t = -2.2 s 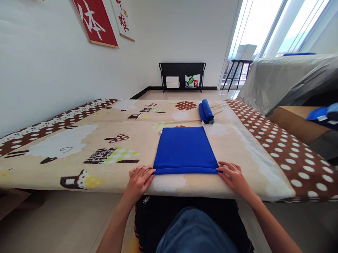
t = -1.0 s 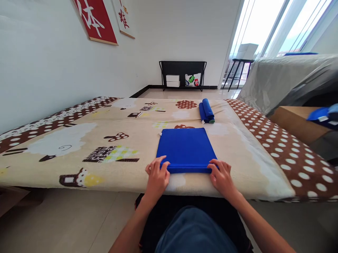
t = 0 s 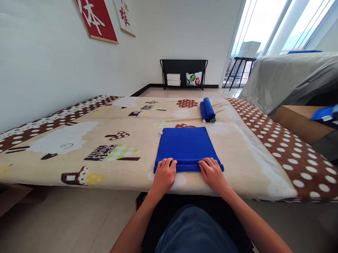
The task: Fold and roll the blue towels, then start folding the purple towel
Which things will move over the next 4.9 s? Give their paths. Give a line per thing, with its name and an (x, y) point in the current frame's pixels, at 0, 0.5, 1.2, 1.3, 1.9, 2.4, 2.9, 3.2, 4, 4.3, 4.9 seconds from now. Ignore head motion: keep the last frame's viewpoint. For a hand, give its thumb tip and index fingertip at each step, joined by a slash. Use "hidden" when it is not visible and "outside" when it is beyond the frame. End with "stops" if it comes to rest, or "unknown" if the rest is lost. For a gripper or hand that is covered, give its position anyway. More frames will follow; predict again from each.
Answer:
left hand: (174, 167)/(177, 164) (177, 168)/(183, 162) (172, 167)/(178, 158) (185, 169)/(191, 161) (171, 168)/(169, 172) (184, 166)/(187, 158) (182, 163)/(186, 154) (169, 162)/(169, 153) (162, 168)/(169, 165) (161, 166)/(165, 167) (176, 166)/(179, 158)
right hand: (202, 165)/(199, 164) (199, 168)/(192, 164) (211, 167)/(204, 160) (197, 169)/(190, 163) (203, 166)/(205, 170) (192, 165)/(189, 159) (195, 163)/(190, 155) (206, 160)/(203, 152) (215, 165)/(210, 163) (215, 164)/(212, 166) (200, 166)/(195, 158)

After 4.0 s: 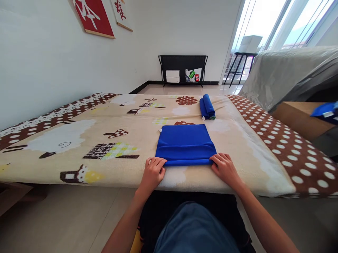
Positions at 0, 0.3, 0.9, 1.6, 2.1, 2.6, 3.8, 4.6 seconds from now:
left hand: (161, 166)/(168, 162) (160, 164)/(164, 165) (176, 164)/(178, 155) (167, 161)/(167, 154) (183, 158)/(182, 151) (186, 157)/(188, 149) (158, 161)/(165, 157) (174, 161)/(177, 154)
right hand: (215, 162)/(209, 161) (214, 162)/(211, 163) (200, 164)/(195, 156) (206, 159)/(205, 153) (193, 158)/(192, 151) (192, 155)/(189, 150) (211, 158)/(207, 156) (193, 165)/(191, 154)

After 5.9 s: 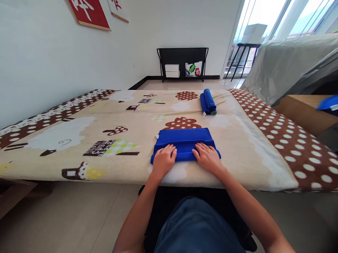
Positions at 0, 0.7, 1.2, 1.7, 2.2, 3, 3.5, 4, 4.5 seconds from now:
left hand: (175, 151)/(177, 148) (164, 152)/(166, 149) (180, 150)/(182, 145) (182, 151)/(185, 144) (175, 149)/(176, 143) (178, 146)/(179, 140) (167, 140)/(164, 135) (166, 166)/(172, 157) (167, 154)/(169, 153)
right hand: (195, 151)/(194, 146) (207, 148)/(206, 143) (191, 149)/(189, 144) (189, 150)/(186, 146) (198, 147)/(197, 140) (198, 143)/(196, 137) (200, 139)/(203, 133) (209, 160)/(203, 154) (203, 150)/(203, 152)

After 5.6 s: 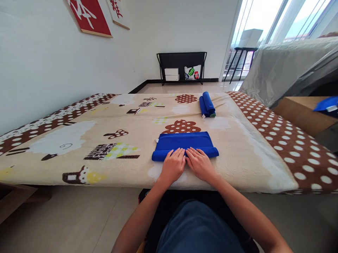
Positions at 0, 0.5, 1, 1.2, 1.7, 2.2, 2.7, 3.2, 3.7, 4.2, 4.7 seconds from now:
left hand: (185, 159)/(185, 151) (178, 161)/(180, 153) (165, 156)/(165, 150) (182, 158)/(185, 151) (170, 151)/(170, 146) (173, 145)/(171, 139) (176, 144)/(179, 137) (177, 142)/(177, 134) (170, 141)/(167, 135) (165, 163)/(172, 153) (165, 159)/(170, 158)
right hand: (188, 159)/(185, 152) (196, 157)/(193, 152) (207, 153)/(206, 149) (191, 155)/(189, 151) (201, 148)/(201, 145) (200, 143)/(199, 137) (200, 141)/(198, 135) (196, 140)/(197, 133) (208, 139)/(206, 133) (211, 158)/(203, 153) (209, 156)/(206, 157)

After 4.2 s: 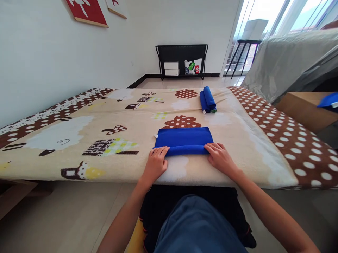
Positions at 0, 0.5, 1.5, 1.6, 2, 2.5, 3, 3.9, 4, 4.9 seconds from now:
blue towel: (184, 142) (184, 146) (185, 145) (185, 145) (185, 150) (185, 151) (185, 154) (185, 149) (185, 149) (193, 129)
left hand: (164, 159)/(171, 149) (164, 155)/(169, 154) (158, 156)/(163, 147) (158, 155)/(163, 149) (169, 158)/(175, 151) (160, 162)/(161, 150) (152, 157)/(154, 153) (160, 155)/(164, 144) (160, 156)/(164, 145) (170, 149)/(169, 141)
right hand: (211, 155)/(203, 149) (209, 152)/(206, 153) (213, 155)/(207, 146) (213, 153)/(207, 147) (202, 155)/(196, 149) (209, 159)/(207, 146) (217, 155)/(211, 150) (210, 154)/(206, 142) (211, 155)/(207, 142) (213, 118)/(212, 107)

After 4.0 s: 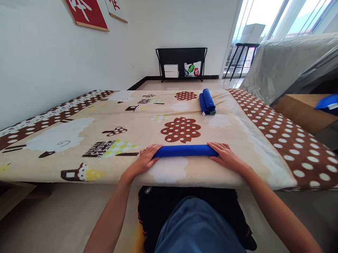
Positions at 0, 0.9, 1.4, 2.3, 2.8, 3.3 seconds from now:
blue towel: (185, 150) (193, 131) (200, 129) (204, 124) (211, 105) (251, 97)
left hand: (160, 158)/(164, 146) (170, 151)/(169, 143) (199, 166)/(196, 155) (198, 167)/(197, 158) (203, 168)/(202, 151) (198, 167)/(202, 155)
right hand: (211, 157)/(206, 143) (212, 120)/(211, 109) (181, 114)/(197, 101) (188, 111)/(192, 93) (211, 97)/(210, 84) (251, 76)/(260, 69)

